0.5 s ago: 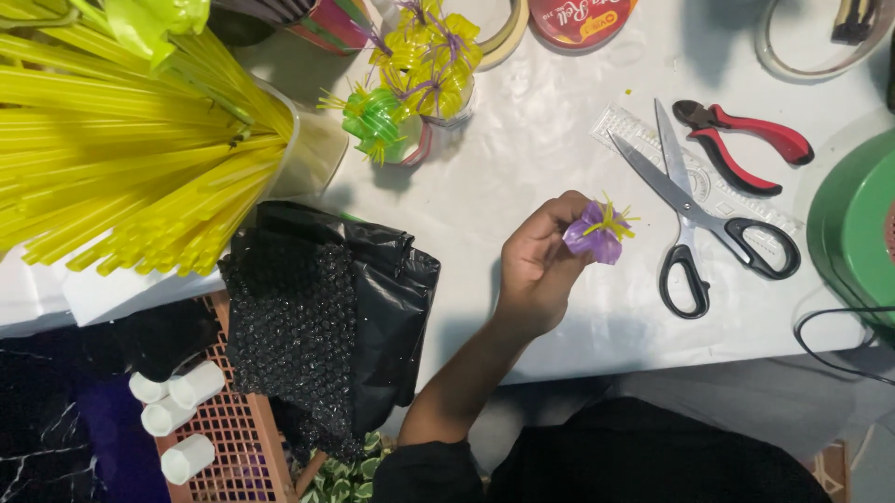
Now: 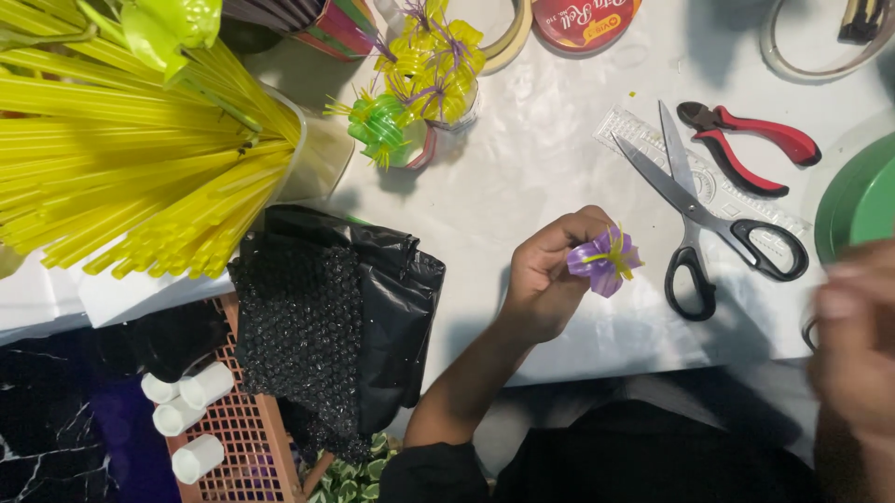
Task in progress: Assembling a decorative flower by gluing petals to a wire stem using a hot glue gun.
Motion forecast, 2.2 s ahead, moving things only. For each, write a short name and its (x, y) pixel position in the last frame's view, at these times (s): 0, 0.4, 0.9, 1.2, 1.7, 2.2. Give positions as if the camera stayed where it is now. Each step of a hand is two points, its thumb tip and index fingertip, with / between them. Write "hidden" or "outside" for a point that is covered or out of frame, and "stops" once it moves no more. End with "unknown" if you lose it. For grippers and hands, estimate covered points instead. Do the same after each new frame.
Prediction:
purple plastic flower with yellow stamens: (606, 261) (610, 260) (618, 297) (619, 304) (620, 311) (621, 314)
left hand: (597, 267)/(610, 246) (591, 266)/(621, 244) (604, 293)/(622, 282) (610, 292)/(618, 282) (610, 299)/(619, 285) (605, 300)/(617, 289)

